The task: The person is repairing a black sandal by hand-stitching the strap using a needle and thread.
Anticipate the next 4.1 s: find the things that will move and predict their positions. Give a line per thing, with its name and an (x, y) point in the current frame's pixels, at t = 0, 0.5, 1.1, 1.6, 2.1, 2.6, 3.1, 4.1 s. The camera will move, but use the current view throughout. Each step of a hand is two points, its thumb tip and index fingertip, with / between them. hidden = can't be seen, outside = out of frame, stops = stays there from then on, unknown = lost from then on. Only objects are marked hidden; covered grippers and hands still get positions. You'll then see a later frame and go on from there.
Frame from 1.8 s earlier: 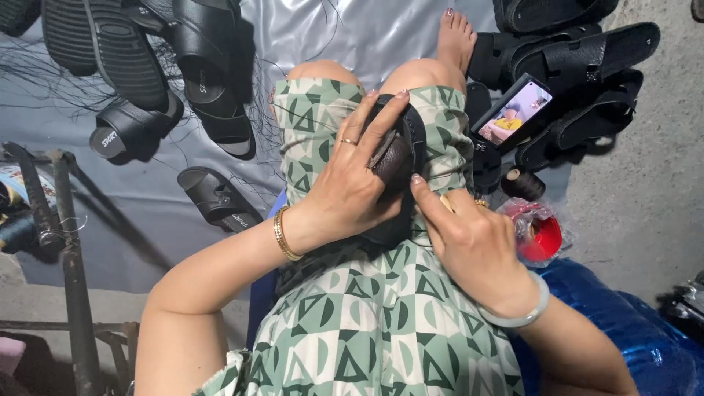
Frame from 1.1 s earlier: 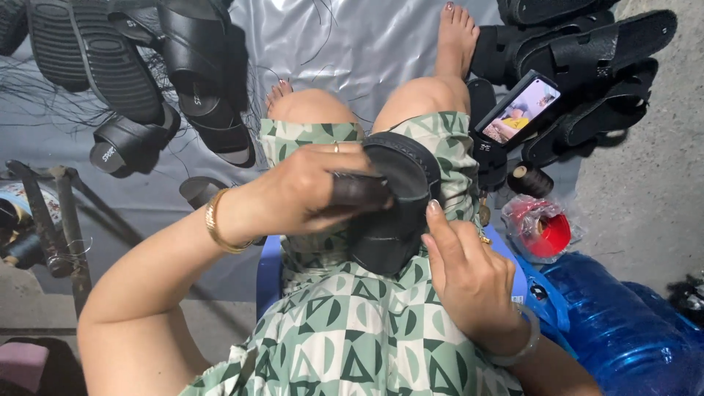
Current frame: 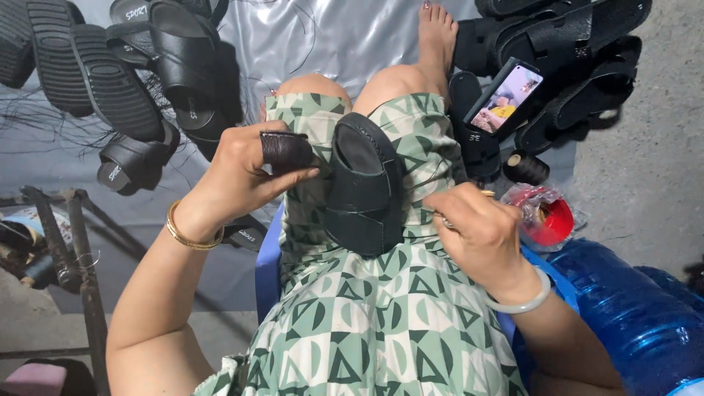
wooden-handled stitching awl: (468, 202) (643, 223) (592, 187) (459, 201) (454, 203) (444, 201) (468, 195) hidden
left hand: (320, 168)/(313, 160) (169, 40)/(197, 42) (214, 52)/(212, 64) (376, 210)/(371, 165) (368, 202)/(371, 160) (383, 201)/(379, 164) (346, 164)/(342, 150) (346, 159)/(340, 171)
right hand: (436, 205)/(426, 204) outside (606, 133)/(612, 132) (436, 210)/(411, 185) (437, 211)/(404, 185) (439, 211)/(403, 185) (416, 212)/(413, 183) (415, 204)/(407, 187)

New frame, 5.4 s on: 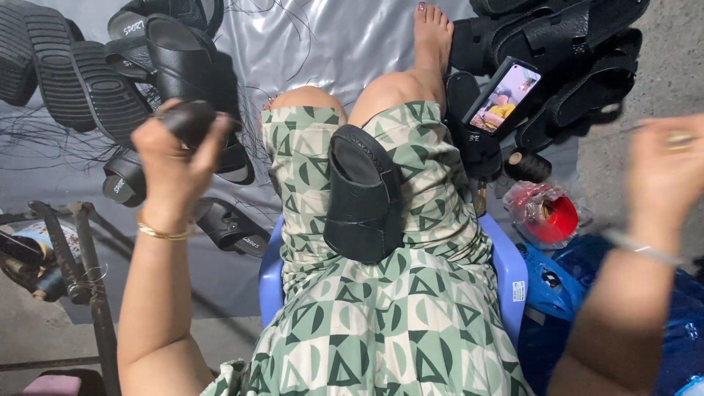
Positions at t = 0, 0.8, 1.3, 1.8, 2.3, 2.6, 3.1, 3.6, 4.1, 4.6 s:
black slide sandal: (363, 195) (363, 195) (376, 197) (377, 199) (377, 197) (373, 201) (362, 198) (361, 192) (358, 204) (358, 204)
wooden-handled stitching awl: (673, 139) (475, 210) (457, 219) (455, 219) (436, 222) (425, 223) (422, 219) (497, 253) (488, 191) hidden
left hand: (228, 117)/(218, 124) (200, 46)/(199, 89) (381, 228)/(361, 180) (383, 218)/(372, 174) (393, 231)/(371, 188) (322, 200)/(313, 198) (358, 170)/(384, 163) (347, 150)/(360, 144) (296, 167)/(288, 169) (172, 95)/(189, 110)
right hand: (648, 126)/(654, 126) (477, 174)/(482, 192) (432, 227)/(409, 202) (430, 228)/(407, 199) (395, 223)/(401, 200) (409, 222)/(414, 201) (405, 219)/(414, 190) (484, 281)/(467, 272) (437, 203)/(424, 204) unknown

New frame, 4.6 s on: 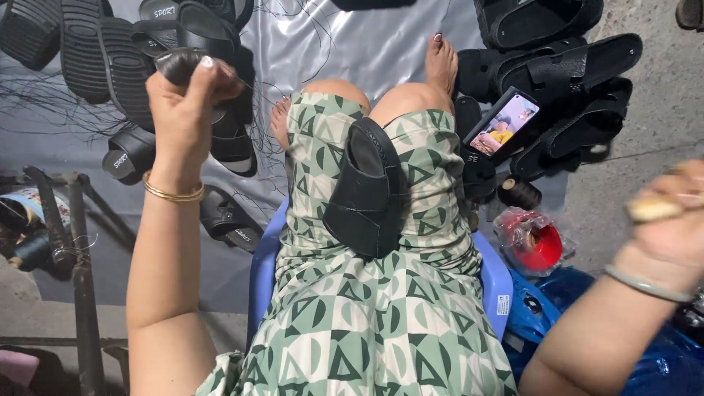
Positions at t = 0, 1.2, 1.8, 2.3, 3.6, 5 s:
black slide sandal: (366, 189) (374, 180) (375, 181) (379, 179) (367, 188) (367, 184)
wooden-handled stitching awl: hidden (461, 196) (458, 195) (457, 186) hidden (444, 207)
left hand: (212, 60)/(224, 77) (396, 219)/(367, 120) (389, 205)/(368, 121) (398, 202)/(368, 122) (368, 167)/(393, 156) (332, 146)/(326, 149)

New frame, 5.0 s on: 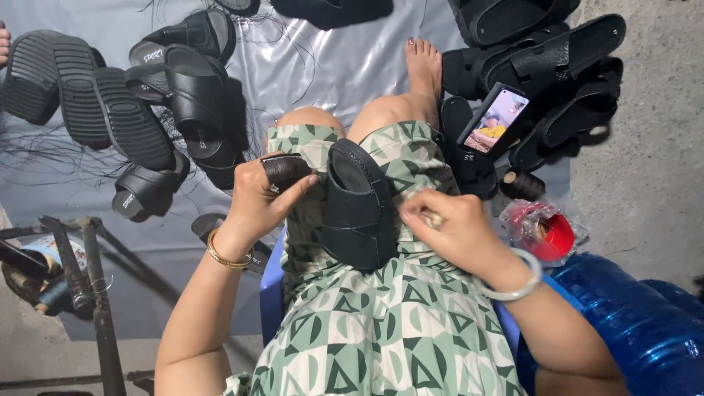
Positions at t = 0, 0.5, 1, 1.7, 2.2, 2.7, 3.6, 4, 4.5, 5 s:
black slide sandal: (359, 206) (359, 206) (359, 206) (365, 241) (368, 220) (370, 216) (366, 221) (367, 215) (366, 223) (358, 213)
wooden-handled stitching awl: (432, 219) (522, 188) (425, 203) (447, 200) (463, 198) (444, 231) (426, 236) (418, 238) (434, 233) (450, 228)
left hand: (316, 173)/(310, 177) (198, 125)/(216, 129) (239, 65)/(230, 93) (274, 191)/(257, 169) (374, 253)/(364, 202) (372, 236)/(363, 202) (364, 236)/(354, 201) (324, 247)/(311, 244) (335, 192)/(332, 194) (313, 184)/(319, 154)
right hand: (415, 213)/(411, 211) (553, 145)/(556, 115) (404, 190)/(425, 207) (353, 191)/(334, 169) (439, 205)/(435, 179) (422, 247)/(399, 224) (398, 240)/(387, 220) (408, 240)/(407, 212) (424, 240)/(408, 214) (460, 249)/(444, 235)

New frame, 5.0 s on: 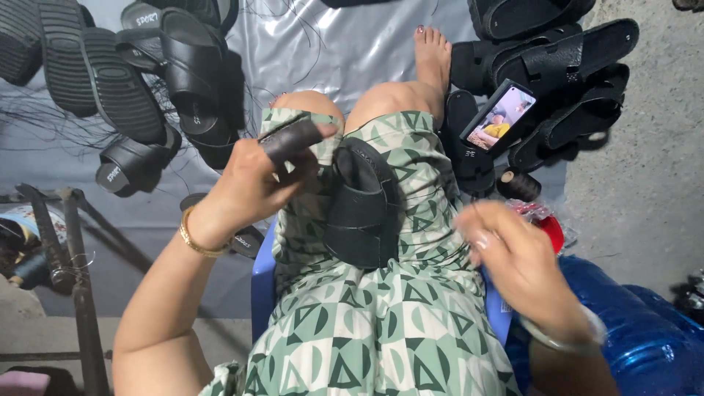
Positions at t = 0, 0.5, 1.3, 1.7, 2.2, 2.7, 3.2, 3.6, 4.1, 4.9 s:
wooden-handled stitching awl: (458, 224) (474, 220) (458, 218) (455, 212) (452, 206) (432, 206) hidden hidden hidden (512, 210)
left hand: (321, 168)/(331, 137) (308, 156)/(296, 153) (231, 54)/(231, 86) (277, 150)/(222, 83) (387, 227)/(364, 144) (389, 220)/(366, 146) (311, 177)/(300, 186) (334, 203)/(337, 183) (340, 183)/(351, 187) (338, 161)/(327, 170)
right hand: (469, 246)/(453, 231) (453, 239)/(452, 231) (442, 190)/(452, 210) (452, 213)/(443, 178) (431, 218)/(405, 193) (434, 214)/(395, 194) (412, 225)/(410, 201) (416, 212)/(411, 186) (415, 212)/(410, 191) (483, 227)/(472, 227)

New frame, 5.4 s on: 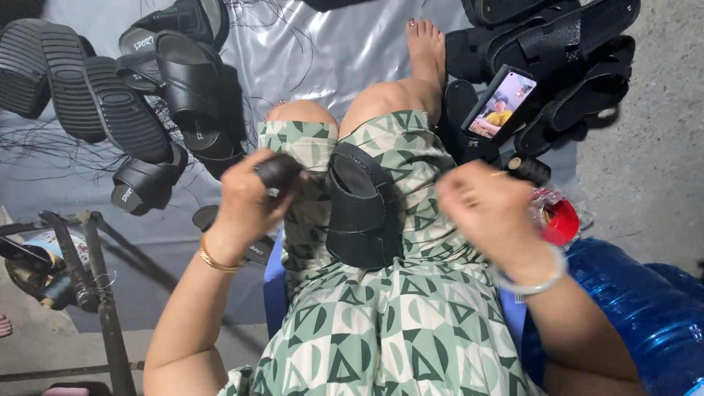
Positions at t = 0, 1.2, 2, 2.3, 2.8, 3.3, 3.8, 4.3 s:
wooden-handled stitching awl: (473, 197) hidden (441, 219) (441, 220) (411, 217) (415, 225) (410, 217) (413, 218)
left hand: (299, 175)/(290, 173) (250, 157)/(224, 118) (374, 227)/(365, 192) (374, 226)/(364, 193) (374, 225)/(361, 199) (312, 208)/(307, 217) (311, 240)/(319, 240) (338, 177)/(339, 185)
right hand: (450, 182)/(448, 185) (455, 200)/(450, 166) (418, 228)/(392, 203) (421, 231)/(394, 201) (419, 221)/(390, 205) (406, 233)/(403, 199) (405, 220)/(401, 191) (414, 217)/(414, 205)

